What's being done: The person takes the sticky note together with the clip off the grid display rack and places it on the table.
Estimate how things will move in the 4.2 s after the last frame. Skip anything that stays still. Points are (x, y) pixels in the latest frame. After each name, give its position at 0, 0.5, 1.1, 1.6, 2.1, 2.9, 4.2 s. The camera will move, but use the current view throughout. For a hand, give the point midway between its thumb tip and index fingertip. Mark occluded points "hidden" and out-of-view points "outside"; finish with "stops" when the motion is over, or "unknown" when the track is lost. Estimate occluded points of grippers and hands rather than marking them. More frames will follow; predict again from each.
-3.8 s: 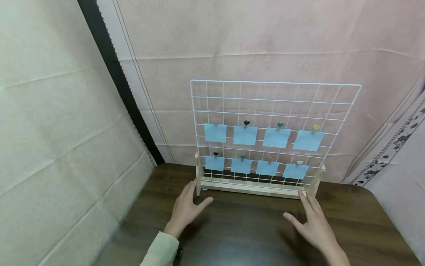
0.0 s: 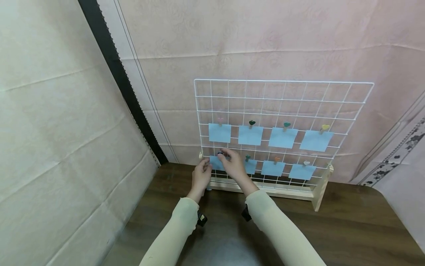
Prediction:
light blue sticky note: (218, 163) (217, 164) (217, 165) (217, 164) (215, 164) (214, 170) (210, 181)
dark blue heart clip: (220, 154) (221, 155) (221, 155) (223, 155) (228, 157) (237, 164) (252, 180)
left hand: (209, 161) (210, 163) (209, 164) (208, 164) (206, 164) (204, 167) (199, 178)
right hand: (218, 151) (216, 152) (217, 152) (219, 152) (225, 154) (235, 161) (252, 176)

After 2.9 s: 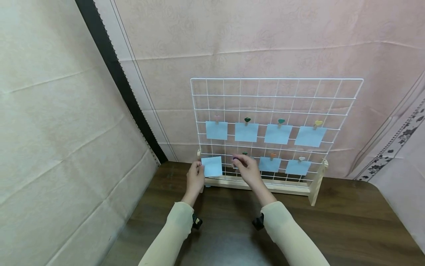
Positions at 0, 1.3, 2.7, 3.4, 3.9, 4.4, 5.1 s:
light blue sticky note: (212, 167) (208, 178) (203, 192) (200, 197) (199, 199) (200, 204) (200, 205)
dark blue heart clip: (234, 161) (249, 177) (283, 197) (305, 210) (308, 214) (310, 217) (311, 217)
left hand: (202, 165) (198, 175) (193, 189) (191, 194) (190, 196) (190, 198) (189, 200)
right hand: (232, 158) (249, 173) (282, 192) (304, 204) (307, 209) stops

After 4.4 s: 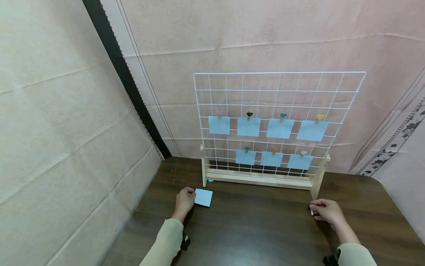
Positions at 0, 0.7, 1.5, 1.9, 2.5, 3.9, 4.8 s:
left hand: (193, 192) (193, 194) (190, 194) (190, 195) (190, 192) (209, 180) (221, 170)
right hand: (309, 206) (311, 205) (306, 195) (300, 197) (289, 194) (261, 166) (253, 153)

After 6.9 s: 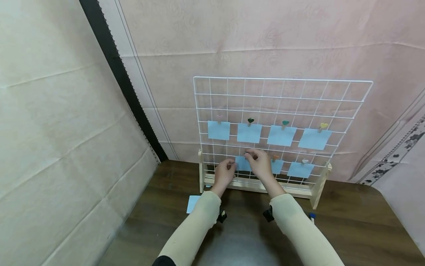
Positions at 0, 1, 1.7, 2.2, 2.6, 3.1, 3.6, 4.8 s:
light blue sticky note: (244, 164) (244, 169) (237, 175) (232, 182) (229, 186) (225, 190) (224, 194) (221, 202)
green heart clip: (246, 154) (252, 157) (263, 168) (274, 178) (282, 187) (290, 197) (298, 204) (320, 219)
left hand: (236, 162) (233, 166) (227, 174) (222, 181) (220, 185) (216, 188) (215, 192) (213, 197)
right hand: (243, 152) (249, 154) (262, 162) (273, 172) (281, 181) (290, 190) (298, 199) (316, 213)

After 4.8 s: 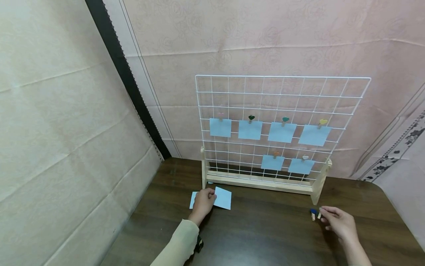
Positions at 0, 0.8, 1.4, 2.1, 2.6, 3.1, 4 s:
right hand: (317, 209) (319, 213) (319, 213) (317, 211) (318, 212) (315, 205) (304, 195)

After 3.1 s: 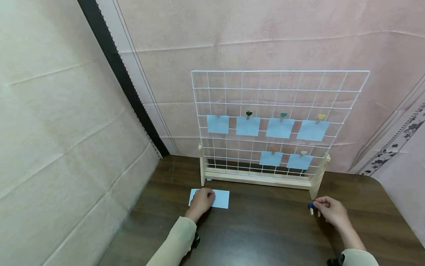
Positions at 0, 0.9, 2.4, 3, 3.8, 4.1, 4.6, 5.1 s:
left hand: (214, 196) (221, 187) (232, 176) (241, 171) (252, 164) (256, 159) (260, 157) (262, 157)
right hand: (314, 201) (302, 191) (280, 161) (277, 150) (273, 147) stops

